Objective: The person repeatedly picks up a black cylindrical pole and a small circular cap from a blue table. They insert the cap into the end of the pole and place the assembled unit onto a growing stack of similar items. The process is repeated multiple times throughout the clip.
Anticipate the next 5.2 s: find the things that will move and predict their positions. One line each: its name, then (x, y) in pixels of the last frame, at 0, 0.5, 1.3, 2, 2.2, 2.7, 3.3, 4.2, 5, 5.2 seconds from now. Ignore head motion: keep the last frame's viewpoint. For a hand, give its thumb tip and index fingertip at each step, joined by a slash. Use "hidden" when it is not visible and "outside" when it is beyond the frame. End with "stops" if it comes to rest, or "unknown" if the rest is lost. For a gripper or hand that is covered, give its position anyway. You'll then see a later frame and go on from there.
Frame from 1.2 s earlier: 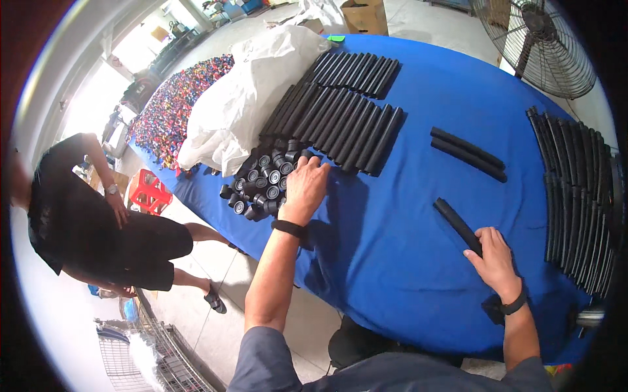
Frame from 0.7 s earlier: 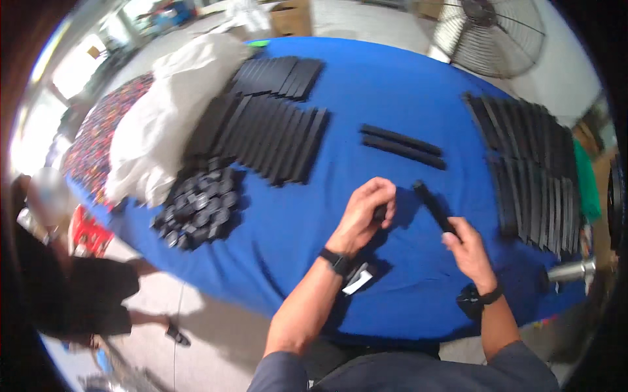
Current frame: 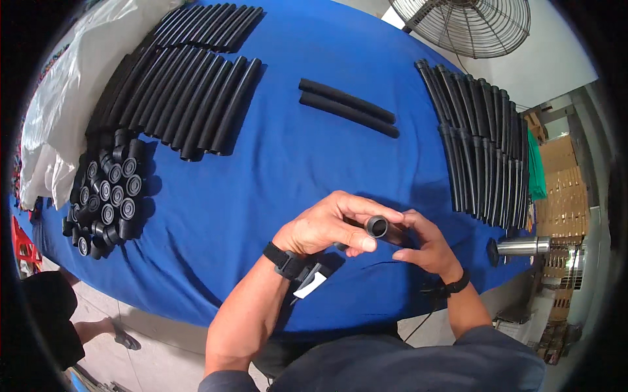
black cylindrical pole: (392, 233) (437, 198) (399, 218) (406, 209) (399, 220) (400, 217) (345, 221) (321, 218) (330, 220) (331, 222)
small black circular cap: (341, 244) (345, 214) (346, 237) (339, 180) (339, 177) (338, 185) (279, 156) (279, 166) (279, 170) (282, 175)
left hand: (374, 250)/(396, 216) (366, 191)/(374, 174) (383, 227)/(395, 201) (327, 161)/(340, 148) (321, 151)/(343, 158) (318, 150)/(349, 169) (242, 134)/(284, 129) (258, 134)/(281, 156) (246, 142)/(287, 156) (245, 143)/(284, 155)
right hand: (393, 252)/(396, 226) (453, 196)/(446, 187) (396, 232)/(403, 213) (413, 222)/(405, 223) (405, 234)/(401, 232) (404, 240)/(406, 233) (362, 239)/(348, 220) (332, 246)/(327, 210) (349, 256)/(351, 216) (348, 255)/(348, 217)

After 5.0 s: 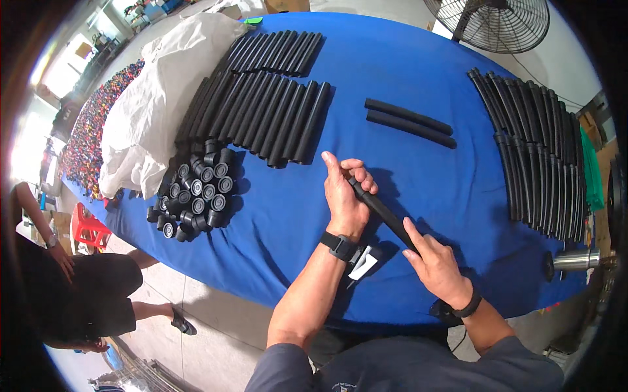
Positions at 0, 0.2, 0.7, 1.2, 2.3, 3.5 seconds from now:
black cylindrical pole: (391, 220) (391, 223) (398, 227) (393, 228) (399, 230) (407, 233)
small black circular cap: (348, 177) (351, 182) (359, 181) (352, 181) (353, 180) (363, 185)
left hand: (321, 154)/(355, 166) (320, 155)/(353, 165) (318, 153)/(357, 148) (327, 153)/(356, 167) (331, 149)/(357, 167) (364, 157)/(364, 174)
right hand: (406, 255)/(408, 218) (406, 255)/(406, 219) (413, 251)/(405, 224) (410, 255)/(401, 229) (420, 244)/(395, 239) (421, 248)/(416, 254)

